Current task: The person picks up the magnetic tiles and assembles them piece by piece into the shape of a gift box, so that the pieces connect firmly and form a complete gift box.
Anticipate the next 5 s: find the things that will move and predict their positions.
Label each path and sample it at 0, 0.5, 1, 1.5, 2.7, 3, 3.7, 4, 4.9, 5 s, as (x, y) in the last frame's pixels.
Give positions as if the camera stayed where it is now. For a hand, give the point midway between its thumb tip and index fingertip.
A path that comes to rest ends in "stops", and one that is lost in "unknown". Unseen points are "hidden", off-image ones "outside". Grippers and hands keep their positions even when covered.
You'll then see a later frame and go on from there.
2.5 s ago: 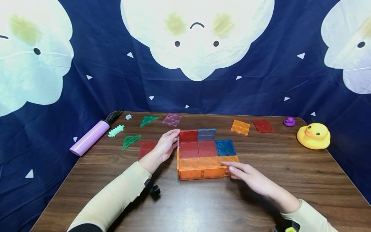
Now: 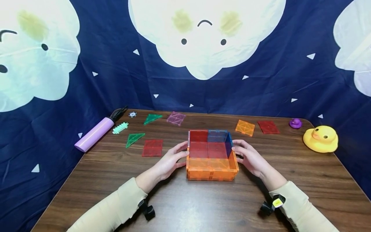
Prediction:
orange square tile: (245, 128) (245, 128) (244, 127) (243, 127) (199, 137) stops
right hand: (227, 146) (236, 134) (236, 127) (235, 128) (189, 140) (189, 142) (190, 141) (190, 141) (223, 113) (236, 109)

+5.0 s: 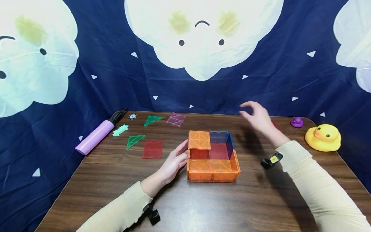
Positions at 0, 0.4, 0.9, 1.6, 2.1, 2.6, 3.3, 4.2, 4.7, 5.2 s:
red square tile: (275, 126) (275, 126) (267, 125) (262, 121) (231, 130) (220, 140) stops
right hand: (236, 109) (264, 120) (264, 124) (256, 121) (225, 129) (212, 143) (211, 143) (218, 135) stops

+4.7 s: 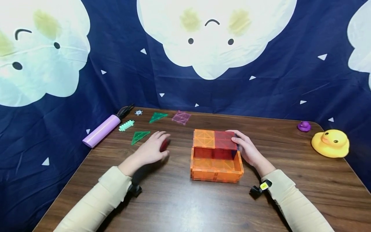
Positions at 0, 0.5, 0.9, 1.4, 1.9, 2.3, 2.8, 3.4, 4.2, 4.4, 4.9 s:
red square tile: (164, 144) (161, 146) (169, 144) (204, 157) (210, 159) stops
purple square tile: (181, 117) (181, 117) (181, 117) (181, 117) (181, 117) (181, 117) (181, 117) (181, 117) (184, 117) (186, 114) (210, 126)
left hand: (164, 144) (158, 147) (168, 143) (200, 158) (207, 161) (207, 161) (206, 159) (182, 117) (179, 118) (181, 115) (205, 128)

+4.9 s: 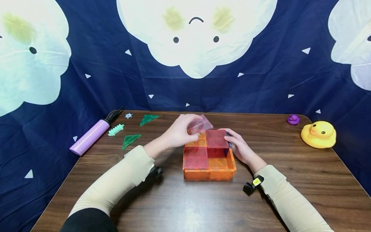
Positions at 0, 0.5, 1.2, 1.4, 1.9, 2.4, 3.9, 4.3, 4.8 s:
orange square tile: (197, 141) (197, 141) (197, 141) (197, 141) (197, 141) (195, 139) (208, 132) (210, 132) (221, 137)
red square tile: (217, 139) (217, 139) (217, 139) (217, 139) (217, 139) (217, 138) (222, 147) (223, 147) (225, 156)
red square tile: (196, 158) (196, 158) (196, 158) (196, 158) (196, 158) (195, 158) (190, 142) (192, 140) (199, 138)
purple square tile: (200, 125) (221, 155) (222, 160) (222, 160) (221, 158) (220, 158) (204, 158) stops
left hand: (195, 128) (217, 160) (217, 165) (216, 164) (202, 148) (184, 161) (181, 163) (186, 161) (185, 156)
right hand: (217, 134) (217, 134) (217, 134) (217, 134) (217, 134) (218, 132) (215, 126) (212, 126) (223, 133)

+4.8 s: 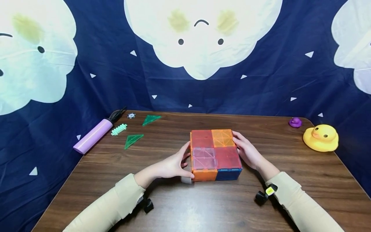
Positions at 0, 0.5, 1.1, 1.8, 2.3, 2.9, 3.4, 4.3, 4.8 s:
green triangle tile: (132, 140) (132, 140) (132, 140) (138, 139) (180, 136) (203, 144) stops
green triangle tile: (151, 119) (151, 119) (151, 119) (151, 119) (151, 119) (151, 119) (151, 119) (151, 119) (161, 120)
left hand: (188, 156) (161, 140) (126, 137) (128, 137) (170, 134) (198, 143) (198, 141) (149, 117) (152, 117)

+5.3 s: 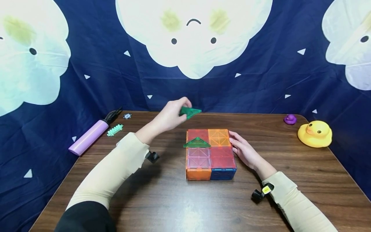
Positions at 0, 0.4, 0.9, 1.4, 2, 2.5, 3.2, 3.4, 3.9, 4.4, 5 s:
green triangle tile: (189, 113) (222, 133) (226, 143) (224, 144) (223, 142) (222, 142) (219, 147) (219, 147) (219, 147) (224, 152) (229, 151)
left hand: (183, 111) (216, 132) (221, 145) (218, 146) (218, 145) (219, 145) (184, 113) (172, 134) (184, 135) (221, 153) (224, 155)
right hand: (224, 135) (223, 135) (223, 135) (224, 135) (223, 135) (223, 135) (226, 137) (230, 144) (230, 151) (229, 139) (223, 133)

